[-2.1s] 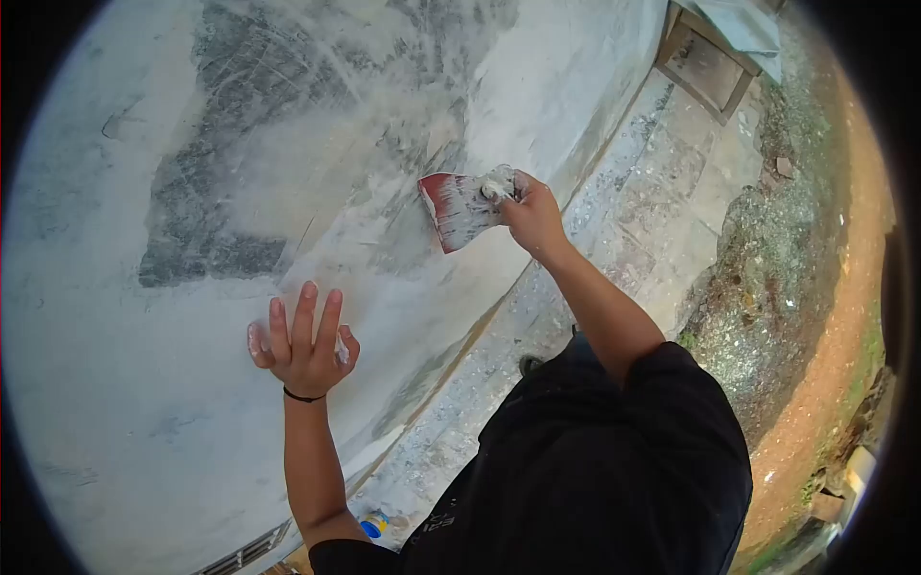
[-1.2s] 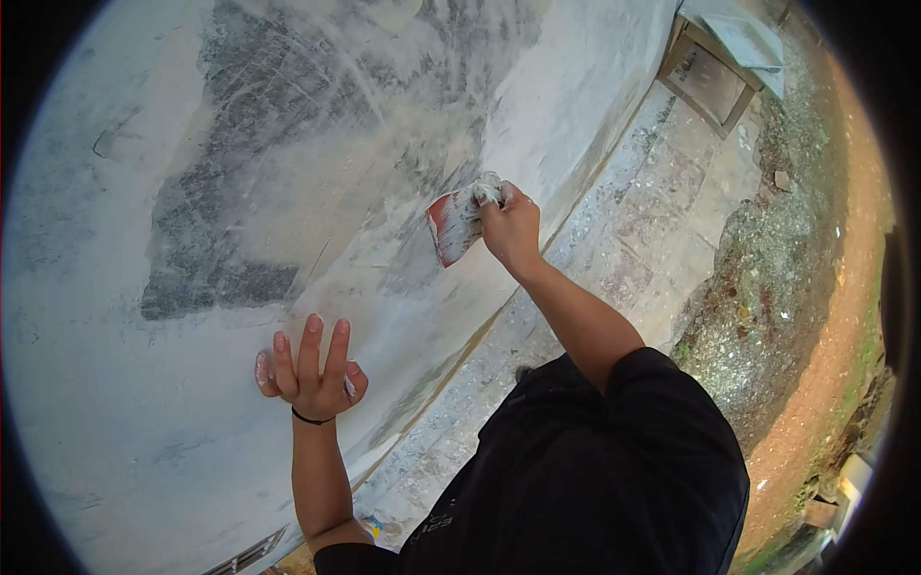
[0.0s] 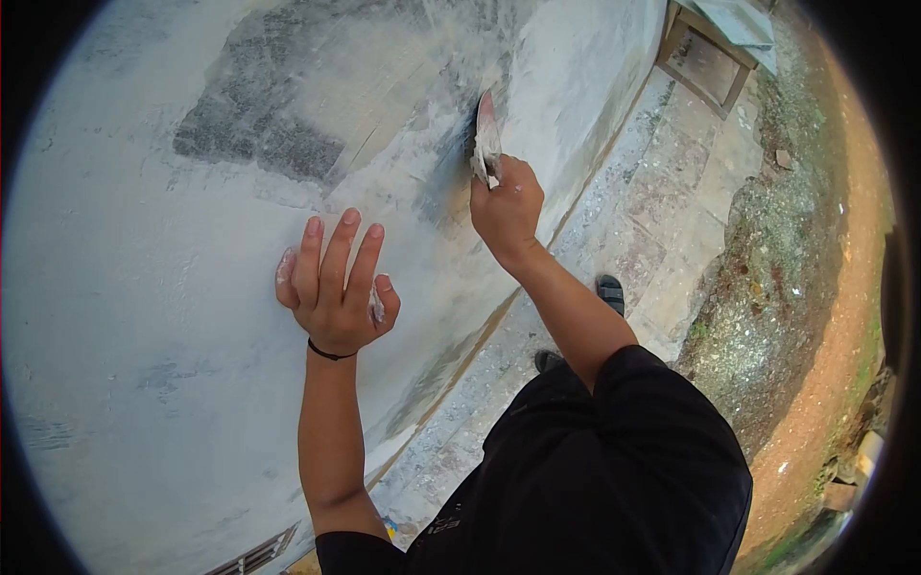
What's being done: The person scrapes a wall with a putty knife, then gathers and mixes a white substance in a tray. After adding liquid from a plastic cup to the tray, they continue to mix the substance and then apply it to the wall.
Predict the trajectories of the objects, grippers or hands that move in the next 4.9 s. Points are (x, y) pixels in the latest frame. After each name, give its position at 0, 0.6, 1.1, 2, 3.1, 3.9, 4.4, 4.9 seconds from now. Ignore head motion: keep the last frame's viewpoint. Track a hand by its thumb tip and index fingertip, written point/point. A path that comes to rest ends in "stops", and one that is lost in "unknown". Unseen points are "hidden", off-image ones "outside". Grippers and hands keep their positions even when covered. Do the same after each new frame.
red putty knife coated in white plaster: (486, 141) (485, 162) (542, 121) (487, 171) (458, 244) (572, 107) (765, 53) hidden
left hand: (376, 272)/(373, 228) (376, 264)/(367, 221) (380, 244)/(373, 205) (380, 240)/(370, 196) (382, 249)/(369, 205) (450, 202)/(429, 171) (748, 30)/(747, 19) unknown
right hand: (478, 176)/(486, 174) (512, 161)/(503, 151) (563, 141)/(564, 129) (517, 173)/(511, 165) (486, 254)/(479, 238) (598, 113)/(602, 106) (777, 61)/(771, 58) unknown

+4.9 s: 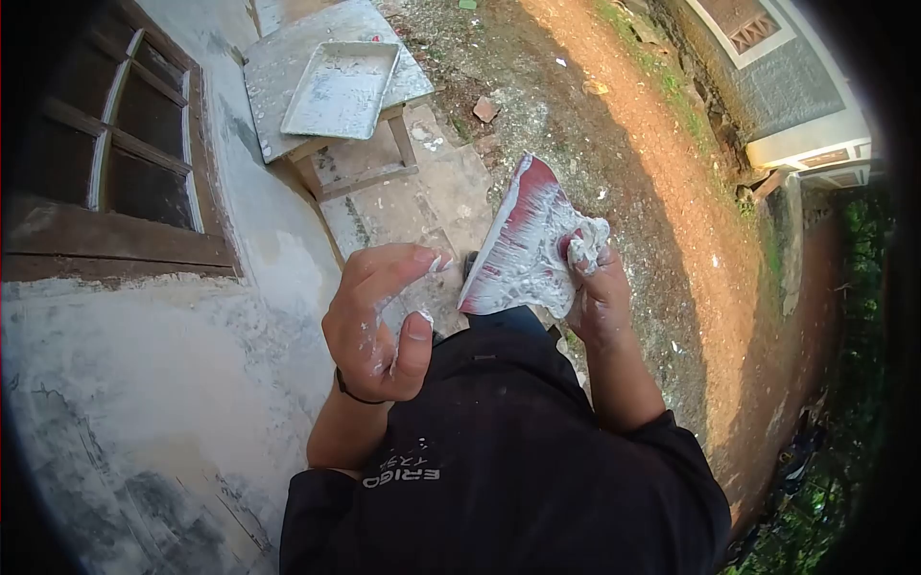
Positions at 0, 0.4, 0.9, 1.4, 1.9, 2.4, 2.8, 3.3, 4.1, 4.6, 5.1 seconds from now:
red putty knife coated in white plaster: (530, 247) (397, 39) (363, 25) (353, 64) (353, 59) (353, 48) (349, 60) (348, 54) (349, 53) (355, 62) (351, 48)
left hand: (418, 307)/(414, 254) (292, 102)/(291, 91) (319, 58)/(322, 55) (332, 78)/(334, 78) (333, 76)/(337, 77) (336, 79)/(339, 79) stops
right hand: (578, 254)/(568, 233) (418, 24)/(411, 23) (373, 25)/(367, 21) (356, 69)/(354, 65) (358, 63)/(353, 59) (361, 49)/(355, 45) (357, 61)/(351, 58) (353, 58)/(352, 56) (355, 56)/(354, 54) (357, 66)/(354, 63) (359, 50)/(358, 48)

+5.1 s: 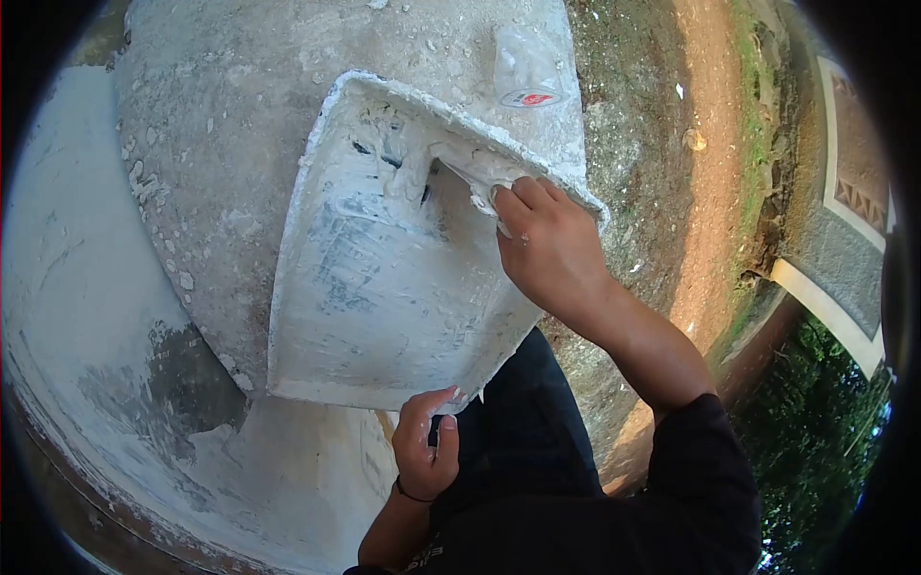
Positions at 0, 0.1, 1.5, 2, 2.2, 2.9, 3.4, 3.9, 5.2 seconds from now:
red putty knife coated in white plaster: (478, 175) (487, 182) (497, 218) (472, 198) (462, 204) (497, 266) (602, 364) outside outside
right hand: (509, 224)/(506, 207) (515, 227)/(512, 209) (518, 268)/(512, 233) (486, 249)/(476, 226) (494, 243)/(487, 234) (522, 258)/(506, 239) (646, 338)/(597, 321) outside outside

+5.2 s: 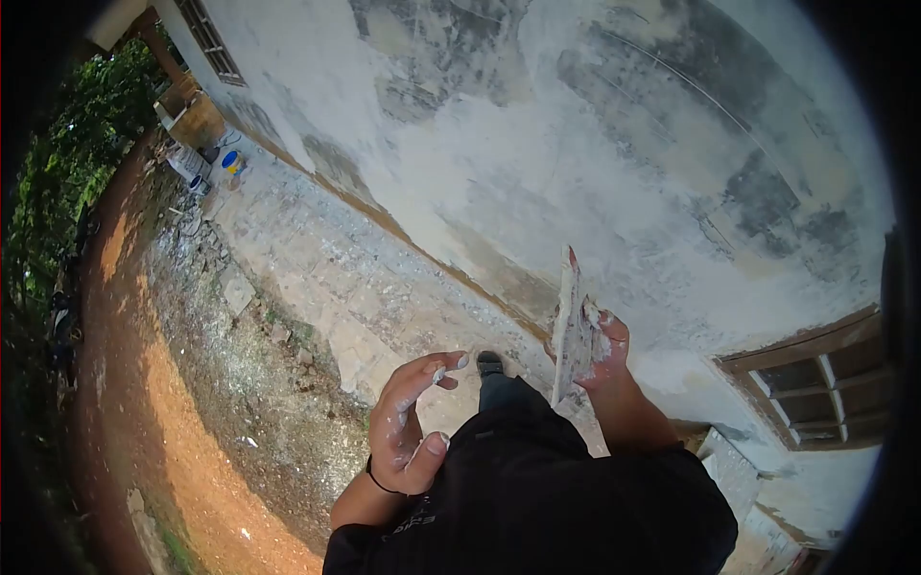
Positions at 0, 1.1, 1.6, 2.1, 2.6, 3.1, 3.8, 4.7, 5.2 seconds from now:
red putty knife coated in white plaster: (576, 328) (251, 103) (259, 62) (262, 1) outside outside outside outside outside
left hand: (446, 438)/(436, 362) (169, 153)/(180, 134) (188, 103)/(198, 85) (212, 35)/(217, 18) (216, 1)/outside outside outside outside outside
right hand: (607, 308)/(564, 288) (259, 94)/(254, 87) (262, 54)/(269, 46) outside outside outside outside outside unknown

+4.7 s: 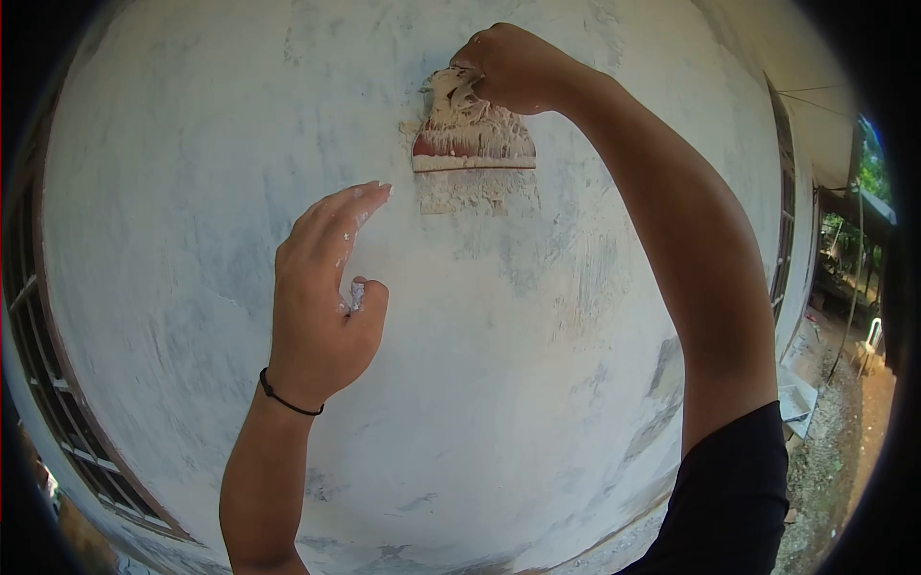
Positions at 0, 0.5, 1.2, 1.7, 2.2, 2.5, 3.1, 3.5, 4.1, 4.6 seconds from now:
red putty knife coated in white plaster: (469, 126) (464, 36) (469, 221) (475, 117) (455, 56) (469, 154) (481, 104) (481, 40) (480, 201) (470, 147)
left hand: (351, 279)/(383, 197) (340, 272)/(374, 190) (344, 295)/(369, 223) (370, 251)/(399, 183) (362, 249)/(389, 179) (357, 267)/(385, 197) (362, 274)/(392, 201) (349, 275)/(375, 201) (372, 285)/(397, 216) (346, 294)/(370, 227)
right hand: (481, 88)/(458, 66) (503, 44)/(483, 28) (509, 241)/(511, 243) (498, 77)/(477, 52) (497, 58)/(479, 44) (485, 197)/(482, 198) (503, 67)/(480, 45) (512, 17)/(495, 4) (515, 233)/(507, 231) (487, 108)/(462, 91)

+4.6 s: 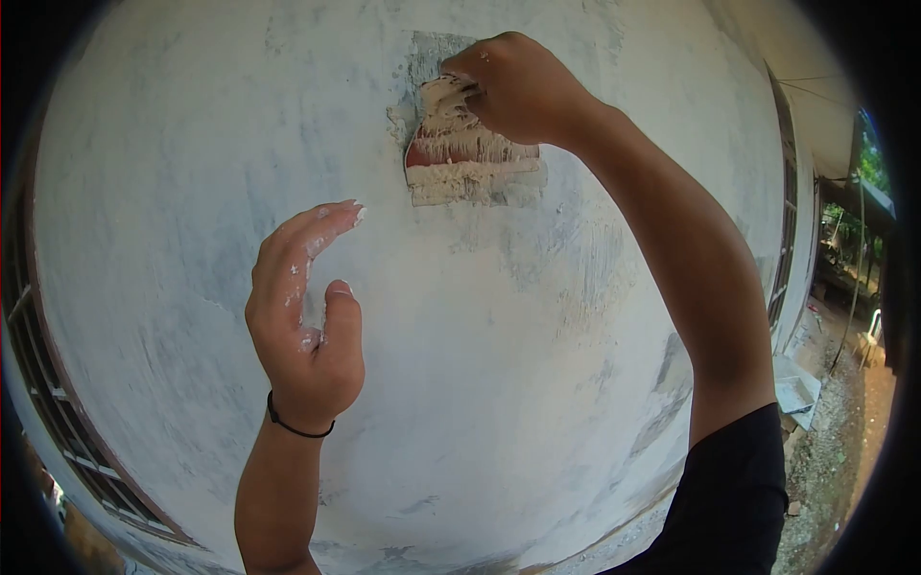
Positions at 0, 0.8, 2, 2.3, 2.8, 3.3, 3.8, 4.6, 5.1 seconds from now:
red putty knife coated in white plaster: (463, 132) (553, 127) (487, 131) (572, 124) (437, 115) (456, 108) (583, 118) (550, 113) (529, 111)
left hand: (327, 296)/(349, 221) (353, 299)/(377, 232) (311, 333)/(321, 256) (418, 262)/(444, 197) (233, 292)/(237, 219) (274, 296)/(275, 224) (402, 274)/(418, 215) (231, 314)/(229, 249) (389, 285)/(405, 219)
right hand: (481, 90)/(453, 72) (587, 116)/(592, 109) (530, 121)/(536, 122) (610, 109)/(619, 113) (351, 111)/(348, 113) (501, 96)/(510, 102) (621, 110)/(624, 104) (278, 101)/(292, 89) (575, 101)/(586, 97)

